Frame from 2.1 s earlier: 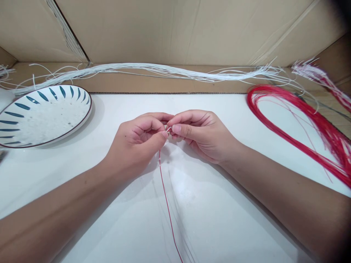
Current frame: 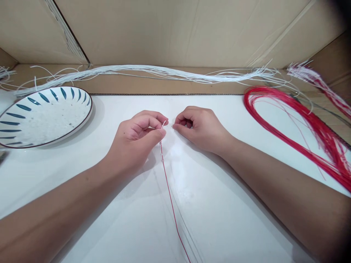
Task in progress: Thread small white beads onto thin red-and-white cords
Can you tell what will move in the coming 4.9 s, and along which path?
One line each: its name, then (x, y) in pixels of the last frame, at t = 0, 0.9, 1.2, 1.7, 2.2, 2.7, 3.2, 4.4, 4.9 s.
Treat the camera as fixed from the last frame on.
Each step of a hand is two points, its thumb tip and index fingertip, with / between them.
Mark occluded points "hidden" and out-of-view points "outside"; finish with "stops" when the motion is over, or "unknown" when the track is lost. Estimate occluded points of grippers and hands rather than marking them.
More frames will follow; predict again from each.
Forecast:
small white bead: (172, 126) (174, 124) (174, 125) (175, 124) (174, 127) (174, 127) (172, 128) (167, 135) hidden
left hand: (164, 131)/(164, 139) (173, 137)/(174, 146) (173, 138)/(174, 146) (173, 139)/(174, 147) (174, 141)/(174, 149) (174, 141)/(174, 149) (172, 138)/(173, 146) (171, 139)/(171, 148) (172, 129)/(168, 142)
right hand: (177, 126)/(177, 129) (173, 120)/(173, 122) (172, 122)/(174, 125) (174, 121)/(175, 125) (174, 123)/(176, 127) (173, 123)/(175, 128) (172, 126)/(174, 126) (165, 136)/(171, 128) (167, 127)/(172, 133)

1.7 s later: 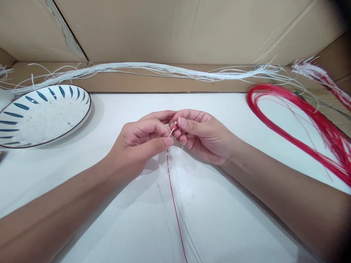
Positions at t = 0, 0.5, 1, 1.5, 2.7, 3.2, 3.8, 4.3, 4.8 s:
thin red cord with white tip: (172, 190) (172, 190) (172, 189) (174, 189) (173, 189) (171, 185) (180, 180) (174, 183) (175, 183)
small white bead: (176, 123) (175, 126) (175, 126) (172, 127) (168, 134) hidden hidden hidden hidden
left hand: (174, 139)/(174, 147) (175, 140)/(175, 149) (174, 140)/(174, 148) (173, 137)/(174, 146) (172, 138)/(171, 147) (172, 128)/(168, 141) (175, 133)/(175, 141) (166, 123)/(159, 135) unknown
right hand: (175, 119)/(176, 123) (174, 121)/(177, 126) (174, 121)/(176, 126) (173, 124)/(175, 125) (166, 135)/(172, 126) (168, 125)/(173, 131) (169, 117)/(174, 127) (182, 118)/(175, 116) (176, 119)/(172, 122)

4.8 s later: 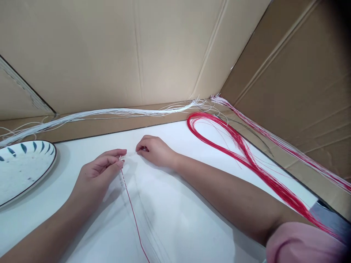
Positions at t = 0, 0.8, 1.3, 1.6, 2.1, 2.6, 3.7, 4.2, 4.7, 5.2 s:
thin red cord with white tip: (134, 207) (132, 205) (132, 205) (131, 207) (128, 204) stops
right hand: (140, 151)/(137, 154) (127, 157)/(128, 155) (125, 161)/(128, 158) (126, 161)/(129, 159) (126, 164)/(127, 159) (125, 163)/(127, 160) (124, 164)/(127, 160) (124, 164)/(128, 160) (125, 165)/(128, 159) (126, 166)/(125, 158)

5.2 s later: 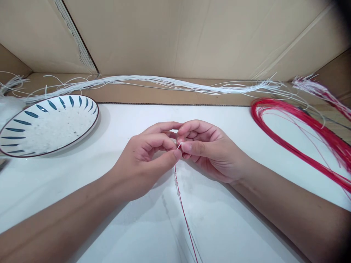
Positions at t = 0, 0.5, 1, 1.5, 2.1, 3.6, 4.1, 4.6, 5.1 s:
thin red cord with white tip: (181, 201) (176, 202) (181, 205) (191, 206) (188, 206) (183, 215) (182, 210) stops
left hand: (183, 151)/(181, 164) (178, 150)/(178, 162) (180, 150)/(178, 162) (185, 146)/(184, 158) (181, 145)/(175, 157) (183, 148)/(180, 160) (181, 150)/(177, 161) (183, 152)/(178, 164) (183, 151)/(177, 165)
right hand: (180, 147)/(182, 135) (177, 145)/(181, 136) (179, 143)/(180, 134) (179, 145)/(183, 132) (188, 124)/(188, 123) (183, 137)/(180, 135) (183, 138)/(182, 133) (182, 142)/(181, 137) (183, 142)/(182, 138)

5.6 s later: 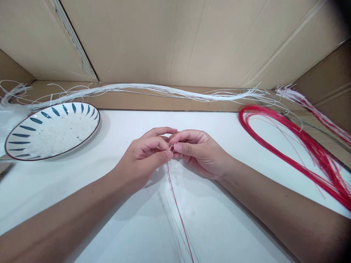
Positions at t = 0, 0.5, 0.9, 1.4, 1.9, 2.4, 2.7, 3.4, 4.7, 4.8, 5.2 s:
thin red cord with white tip: (177, 203) (176, 203) (174, 203) (179, 205) (178, 204) (181, 200) (181, 200) (175, 199) (172, 198) stops
left hand: (176, 151)/(171, 163) (174, 152)/(172, 161) (173, 153)/(172, 164) (178, 153)/(175, 163) (181, 153)/(171, 160) (177, 153)/(172, 157) (172, 147)/(165, 152) (171, 148)/(166, 157) (172, 151)/(171, 163) stops
right hand: (174, 147)/(173, 144) (172, 146)/(173, 140) (169, 151)/(169, 138) (170, 144)/(174, 149) (174, 150)/(177, 153) (176, 135)/(178, 139) (179, 138)/(174, 137) (175, 137)/(172, 139) (175, 139)/(173, 137) stops

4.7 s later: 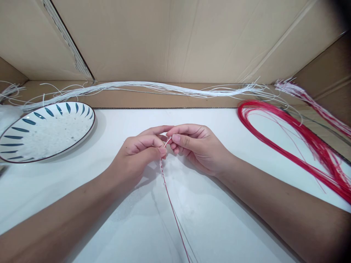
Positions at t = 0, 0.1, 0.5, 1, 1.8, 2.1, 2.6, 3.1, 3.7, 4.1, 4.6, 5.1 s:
thin red cord with white tip: (169, 197) (168, 197) (168, 198) (167, 198) (167, 201) (169, 201) (179, 200) (173, 198) (174, 200) (173, 198) stops
small white bead: (171, 137) (171, 137) (171, 137) (170, 138) (167, 146) (167, 144) hidden hidden hidden hidden hidden hidden
left hand: (168, 149)/(168, 162) (168, 148)/(168, 161) (167, 146)/(167, 160) (166, 149)/(167, 161) (168, 149)/(168, 162) (168, 148)/(169, 160) (174, 152)/(174, 154) (171, 148)/(168, 160) (168, 145)/(163, 156) (167, 145)/(164, 157) (171, 148)/(167, 160) (174, 150)/(168, 164)
right hand: (171, 137)/(170, 135) (170, 137)/(170, 135) (171, 138)/(171, 135) (172, 138)/(172, 135) (166, 149)/(167, 134) (168, 141)/(170, 143) (168, 139)/(173, 144) (168, 138)/(171, 144) (174, 138)/(169, 137) (173, 136)/(171, 140) (172, 133)/(171, 131) (173, 134)/(173, 132)

